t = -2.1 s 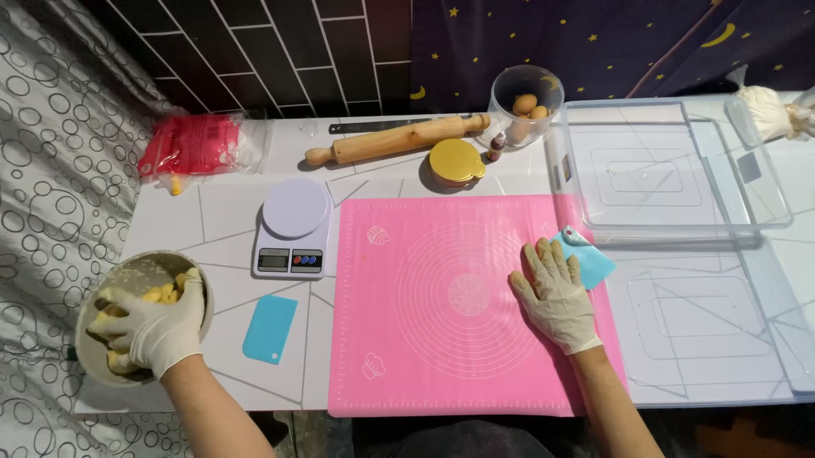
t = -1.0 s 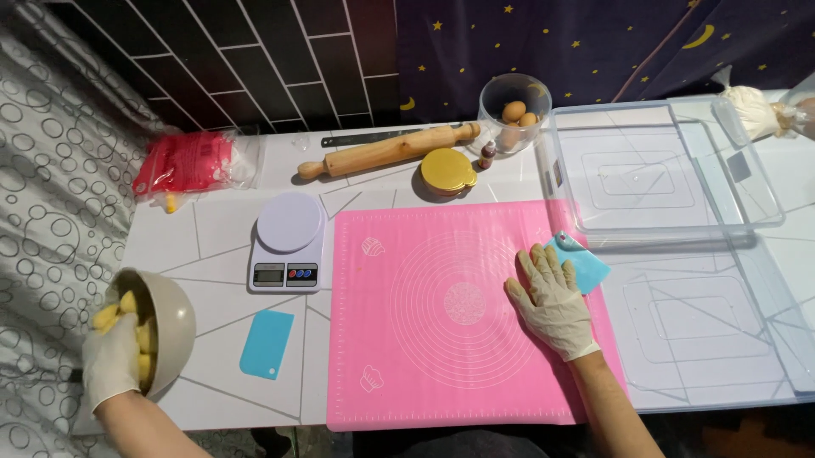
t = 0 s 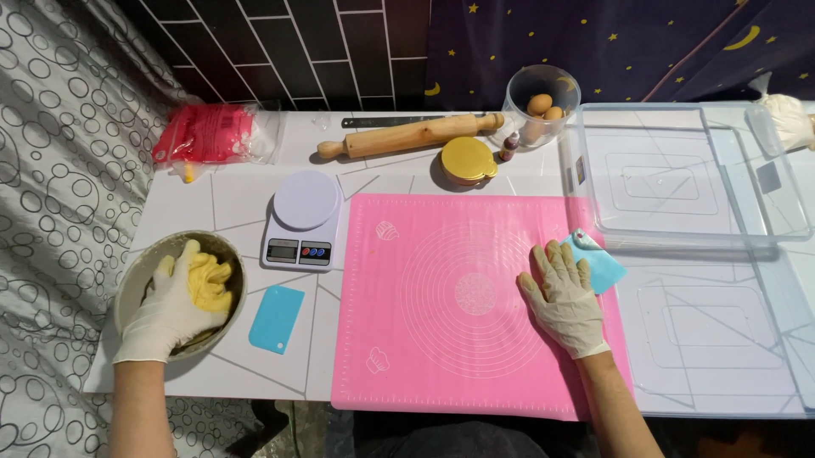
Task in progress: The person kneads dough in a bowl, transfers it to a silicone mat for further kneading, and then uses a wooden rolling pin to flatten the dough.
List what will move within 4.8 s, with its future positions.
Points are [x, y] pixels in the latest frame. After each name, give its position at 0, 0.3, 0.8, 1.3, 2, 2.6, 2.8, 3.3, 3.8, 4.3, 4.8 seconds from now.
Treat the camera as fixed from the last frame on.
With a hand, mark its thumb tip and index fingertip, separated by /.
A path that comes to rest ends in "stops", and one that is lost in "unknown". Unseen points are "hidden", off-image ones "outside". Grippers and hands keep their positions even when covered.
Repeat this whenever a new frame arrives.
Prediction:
gray mixing bowl: [181, 295] [182, 293] [179, 292] [179, 295] [178, 295] [184, 289] [184, 289] [184, 289] [184, 289] [182, 286] [363, 250]
yellow dough: [201, 286] [192, 287] [184, 287] [188, 288] [192, 282] [175, 274] [221, 267] [175, 275] [202, 280] [208, 269] [386, 264]
left hand: [228, 307]/[192, 244] [207, 280]/[190, 252] [180, 285]/[170, 273] [194, 285]/[168, 259] [217, 308]/[171, 249] [208, 297]/[161, 246] [189, 246]/[210, 224] [183, 288]/[175, 275] [219, 285]/[158, 254] [250, 299]/[238, 291] [394, 289]/[385, 283]

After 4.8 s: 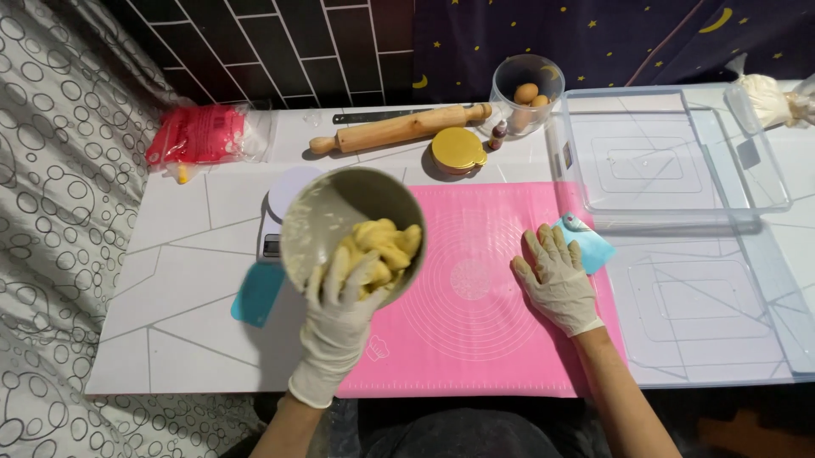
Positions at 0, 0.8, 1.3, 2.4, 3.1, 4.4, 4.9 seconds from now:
gray mixing bowl: [354, 239] [415, 220] [409, 217] stops
yellow dough: [378, 254] [430, 232] [418, 232] [400, 211] [393, 216] [401, 222] [405, 220]
left hand: [387, 279]/[377, 273] [452, 262]/[419, 204] [428, 258]/[408, 222] [403, 226]/[388, 219] [384, 248]/[400, 218] [392, 229]/[387, 183] [381, 190]/[372, 170]
right hand: [511, 265]/[524, 231] [500, 245]/[503, 217] [426, 260]/[414, 200] [390, 228]/[414, 184] [383, 251]/[396, 210] [394, 248]/[399, 213] [394, 244]/[396, 204]

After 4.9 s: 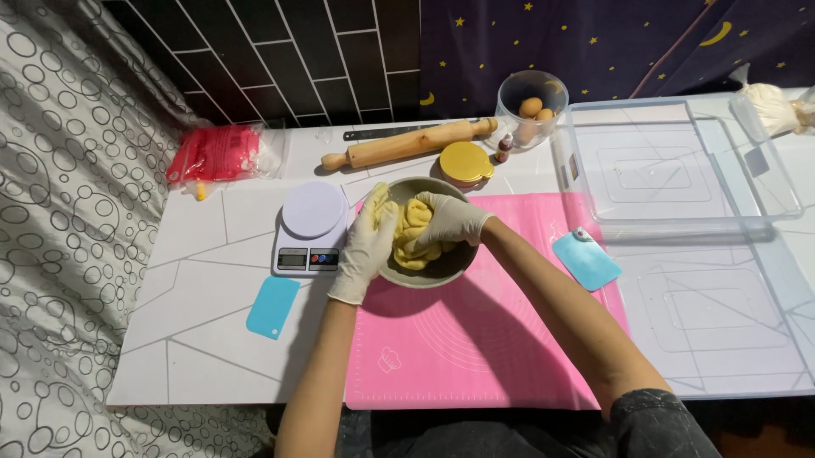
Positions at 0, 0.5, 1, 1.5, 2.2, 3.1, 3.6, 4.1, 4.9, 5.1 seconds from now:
gray mixing bowl: [419, 233] [419, 235] [246, 242] [196, 279] [203, 275] stops
yellow dough: [415, 234] [430, 227] [457, 265] [451, 279] [466, 268] [451, 279] [454, 254] [456, 258] [442, 275] [445, 278]
left hand: [392, 205]/[383, 186] [378, 237]/[363, 225] [217, 284]/[195, 265] [179, 325]/[166, 325] [491, 264]/[458, 238] [425, 246]/[406, 230] [472, 273]/[445, 232] [445, 272]/[436, 237] [438, 299]/[430, 248] [424, 264]/[432, 237]
right hand: [405, 257]/[406, 219] [431, 243]/[426, 204] [455, 288]/[462, 264] [451, 266]/[471, 264] [457, 295]/[471, 247] [451, 285]/[462, 282] [453, 258]/[446, 238] [450, 252]/[457, 225] [432, 277]/[436, 268] [425, 305]/[432, 258]

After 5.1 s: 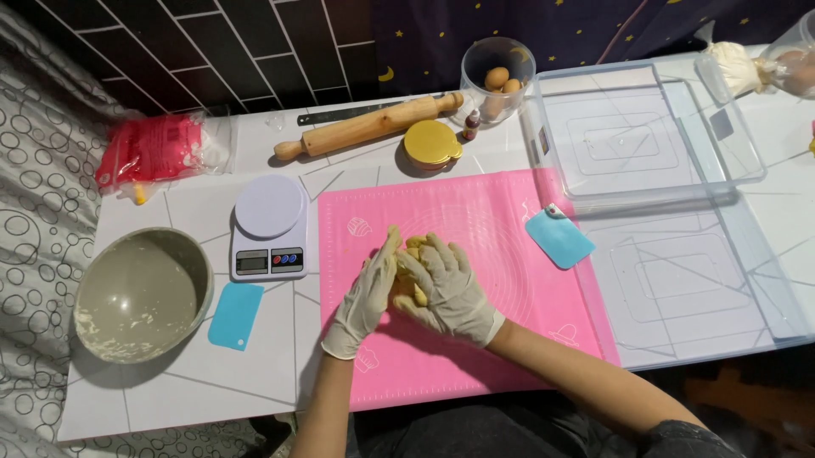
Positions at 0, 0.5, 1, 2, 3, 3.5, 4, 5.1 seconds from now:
yellow dough: [413, 272] [435, 278] [429, 291] [441, 259] [437, 261] [442, 260] [437, 260] [444, 253]
left hand: [388, 262]/[396, 229] [440, 297]/[422, 238] [454, 291]/[439, 291] [455, 277]/[431, 236] [433, 291]/[444, 262] [442, 269]/[434, 222] [462, 303]/[411, 225] [464, 290]/[411, 231]
right hand: [393, 301]/[397, 252] [446, 300]/[448, 261] [426, 316]/[417, 278] [453, 261]/[445, 224] [414, 211]/[418, 211] [435, 287]/[455, 219] [435, 300]/[444, 243] [452, 268]/[451, 242]

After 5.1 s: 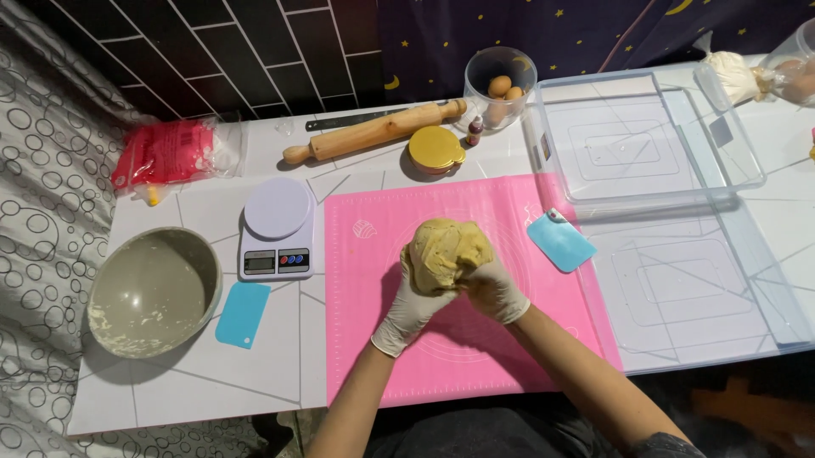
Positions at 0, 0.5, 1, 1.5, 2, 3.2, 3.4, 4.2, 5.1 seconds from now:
yellow dough: [447, 254] [438, 259] [447, 260] [439, 272] [448, 264] [445, 267] [444, 270] [444, 260] [447, 239]
left hand: [467, 291]/[415, 235] [453, 290]/[403, 232] [453, 294]/[412, 226] [494, 284]/[406, 240] [478, 293]/[410, 254] [443, 322]/[435, 233] [445, 315]/[434, 249] [436, 264]/[426, 220] [403, 218]/[431, 227]
right hand: [454, 268]/[454, 243] [448, 275]/[455, 241] [453, 231]/[439, 215] [420, 232]/[421, 250] [420, 211]/[444, 235] [436, 311]/[436, 228] [440, 301]/[431, 254] [459, 248]/[445, 226] [476, 242]/[472, 233]

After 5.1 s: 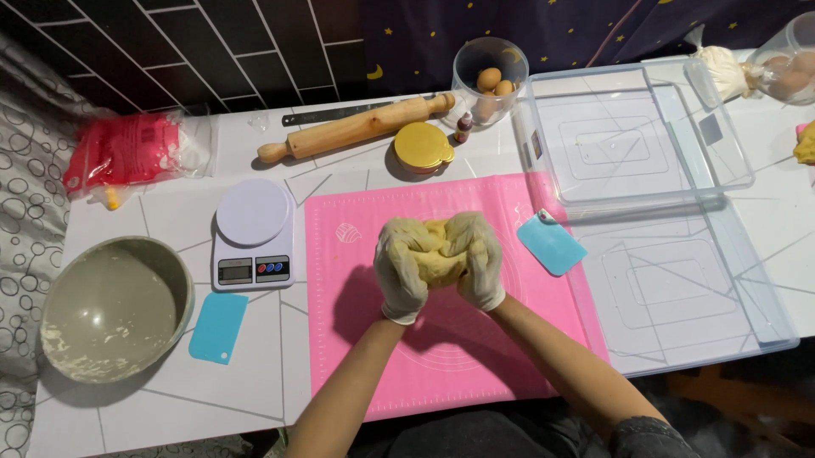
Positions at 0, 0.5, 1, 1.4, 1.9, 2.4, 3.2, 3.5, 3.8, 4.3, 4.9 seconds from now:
yellow dough: [437, 252] [448, 257] [422, 276] [423, 260] [426, 263] [435, 283] [432, 267] [437, 262] [437, 269] [433, 265] [423, 264]
left hand: [391, 233]/[421, 240] [442, 238]/[430, 226] [407, 246]/[415, 247] [400, 226]/[409, 218] [406, 241]/[414, 225] [407, 263]/[412, 231] [413, 228]/[433, 232] [404, 227]/[423, 233] [403, 250]/[423, 235] [458, 316]/[437, 239] [442, 297]/[415, 235]
right hand: [467, 252]/[463, 243] [461, 234]/[445, 226] [425, 237]/[434, 260] [417, 213]/[409, 212] [406, 314]/[448, 227] [450, 308]/[415, 224] [419, 262]/[428, 225] [455, 231]/[436, 229] [451, 244]/[448, 217] [447, 227]/[449, 241] [446, 238]/[428, 225]

